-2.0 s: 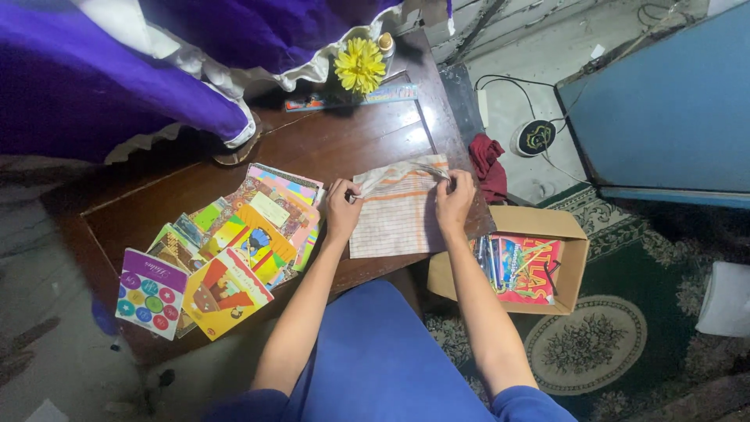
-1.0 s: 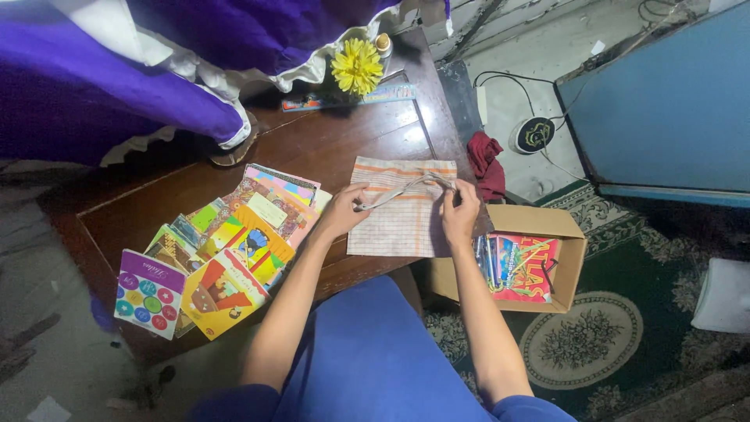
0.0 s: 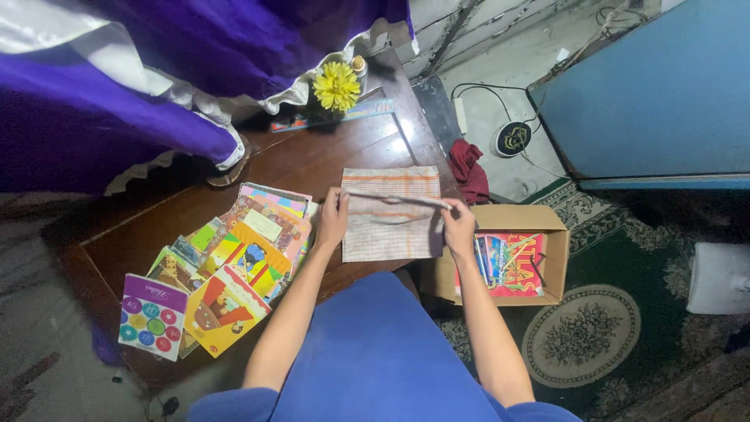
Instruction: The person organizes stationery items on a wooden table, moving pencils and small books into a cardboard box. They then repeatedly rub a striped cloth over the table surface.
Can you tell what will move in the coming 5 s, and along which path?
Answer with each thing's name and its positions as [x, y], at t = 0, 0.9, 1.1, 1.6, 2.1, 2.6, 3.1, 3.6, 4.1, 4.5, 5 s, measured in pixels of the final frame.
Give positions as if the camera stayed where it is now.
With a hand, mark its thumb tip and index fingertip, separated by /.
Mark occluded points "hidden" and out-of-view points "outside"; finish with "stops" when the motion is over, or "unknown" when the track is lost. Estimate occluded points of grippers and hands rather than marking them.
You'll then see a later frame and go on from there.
white cloth with orange stripes: [391, 216] [395, 193] [396, 192] [389, 212] [387, 184] [385, 216] [386, 132] [393, 152] [409, 227] [414, 208] [407, 151]
left hand: [346, 197]/[342, 195] [350, 182]/[334, 166] [361, 197]/[361, 180] [367, 208]/[354, 176] [365, 182]/[366, 156] [373, 221]/[364, 193] [373, 141]/[363, 108] [381, 159]/[371, 127] [396, 233]/[390, 203] [401, 215]/[393, 186] [394, 158]/[383, 128]
right hand: [442, 209]/[441, 202] [442, 165]/[456, 154] [424, 188]/[433, 169] [405, 212]/[419, 186] [400, 182]/[415, 157] [399, 213]/[412, 187] [401, 128]/[413, 98] [408, 151]/[422, 121] [423, 230]/[438, 205] [428, 205]/[442, 178] [421, 144]/[433, 115]

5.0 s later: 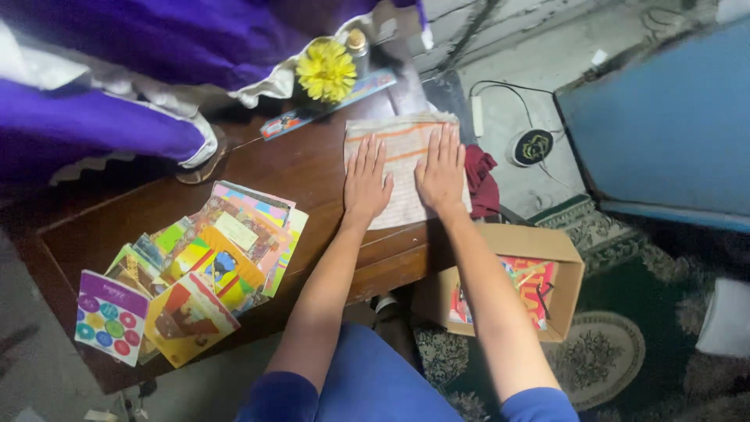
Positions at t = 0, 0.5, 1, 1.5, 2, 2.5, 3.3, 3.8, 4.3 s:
white cloth with orange stripes: [404, 170] [387, 144] [385, 228] [377, 144] [389, 246] [385, 210] [359, 201] stops
blue patterned ruler: [329, 105] [329, 105] [329, 105] [329, 105] [329, 105] [329, 105] [317, 121] [328, 139] [348, 142]
left hand: [390, 176]/[381, 142] [374, 157]/[354, 125] [370, 237]/[353, 209] [363, 157]/[344, 124] [374, 252]/[364, 221] [372, 217]/[358, 187] [309, 143]/[292, 122] [314, 152]/[303, 133] [307, 186]/[280, 162]
right hand: [421, 163]/[437, 132] [402, 133]/[409, 95] [396, 220]/[404, 190] [390, 139]/[398, 100] [403, 247]/[416, 219] [398, 205]/[411, 174] [360, 127]/[358, 91] [375, 144]/[366, 120] [395, 175]/[401, 167]

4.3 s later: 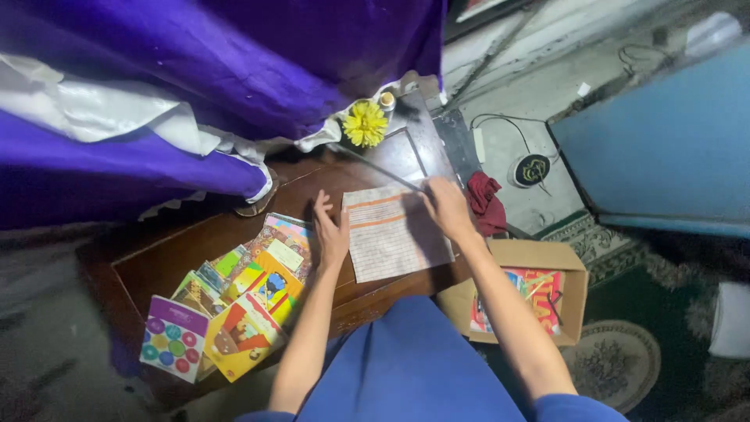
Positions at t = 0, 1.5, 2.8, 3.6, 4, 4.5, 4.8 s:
blue patterned ruler: [381, 170] [554, 349] hidden hidden hidden hidden hidden
yellow book with red letter A: [244, 336] [244, 336] [244, 336] [244, 336] [244, 336] [244, 336] [236, 322]
orange and yellow cartoon book: [268, 288] [268, 288] [268, 288] [268, 288] [268, 288] [268, 288] [244, 283]
left hand: [345, 210]/[321, 191] [485, 299]/[482, 283] [434, 352]/[419, 333] outside [289, 411]/[267, 406] [237, 366]/[210, 360] [233, 342]/[195, 332]
right hand: [422, 196]/[428, 188] [533, 345]/[545, 340] [512, 351]/[523, 328] [380, 393]/[376, 359] [321, 376]/[321, 340] [268, 332]/[274, 303] [257, 310]/[267, 281]

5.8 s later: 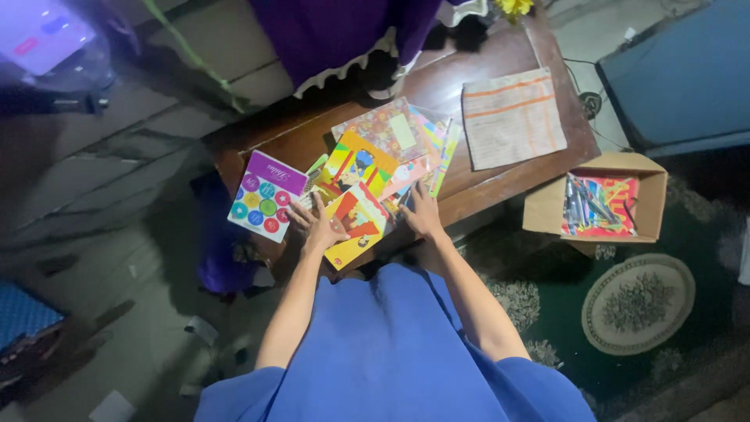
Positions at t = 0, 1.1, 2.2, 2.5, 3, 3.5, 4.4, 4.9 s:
white cloth with orange stripes: [513, 118] [507, 144] [456, 197] [397, 228] [364, 248] [443, 213] [481, 200] [503, 158]
yellow book with red letter A: [354, 225] [330, 224] stops
left hand: [348, 237]/[312, 193] [485, 196]/[481, 169] [434, 230]/[439, 205] [382, 258]/[376, 235] [356, 271]/[341, 254] [425, 242]/[424, 218] [464, 230]/[459, 203] [489, 164]/[488, 137]
right hand: [401, 208]/[413, 182] [523, 198]/[528, 179] [490, 210]/[477, 190] [429, 232]/[416, 216] [398, 245]/[379, 232] [476, 225]/[467, 205] [501, 218]/[501, 199] [515, 162]/[526, 142]

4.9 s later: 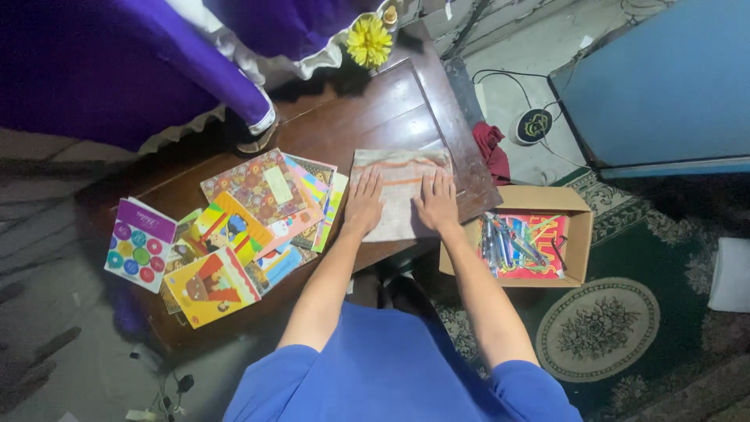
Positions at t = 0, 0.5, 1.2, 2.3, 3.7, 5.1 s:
white cloth with orange stripes: [401, 195] [404, 200] [419, 185] [408, 197] [329, 129] [420, 198]
left hand: [384, 203]/[380, 174] [388, 213]/[385, 184] [400, 194]/[400, 163] [384, 210]/[387, 178] [312, 143]/[293, 109] [408, 211]/[397, 173]
right hand: [415, 197]/[428, 173] [418, 206]/[434, 181] [434, 190]/[456, 161] [421, 201]/[441, 173] [350, 126]/[357, 93] [440, 205]/[459, 177]

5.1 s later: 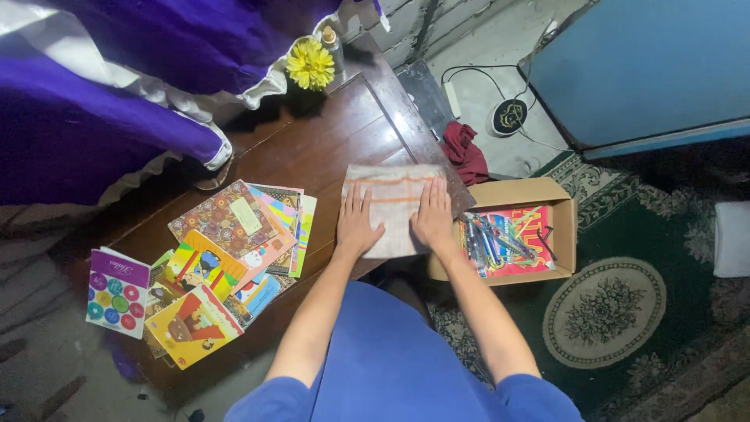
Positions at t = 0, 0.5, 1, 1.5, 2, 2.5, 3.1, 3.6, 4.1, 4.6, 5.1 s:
white cloth with orange stripes: [394, 210] [417, 212] [395, 188] [369, 122] [377, 171] [365, 248] [284, 319] [341, 268] [308, 291] [267, 334] [269, 335]
left hand: [383, 225]/[366, 189] [408, 241]/[394, 205] [380, 199]/[361, 169] [357, 135]/[330, 112] [359, 184]/[345, 160] [351, 279]/[345, 257] [275, 345]/[258, 331] [327, 295]/[317, 278] [299, 320]/[286, 307] [256, 366]/[240, 350] [252, 351]/[235, 340]
right hand: [416, 214]/[431, 183] [441, 225]/[459, 198] [403, 183]/[428, 155] [374, 114]/[395, 80] [380, 163]/[401, 132] [373, 255]/[387, 225] [308, 324]/[300, 292] [370, 280]/[369, 247] [342, 301]/[330, 268] [305, 339]/[282, 307] [300, 335]/[278, 302]

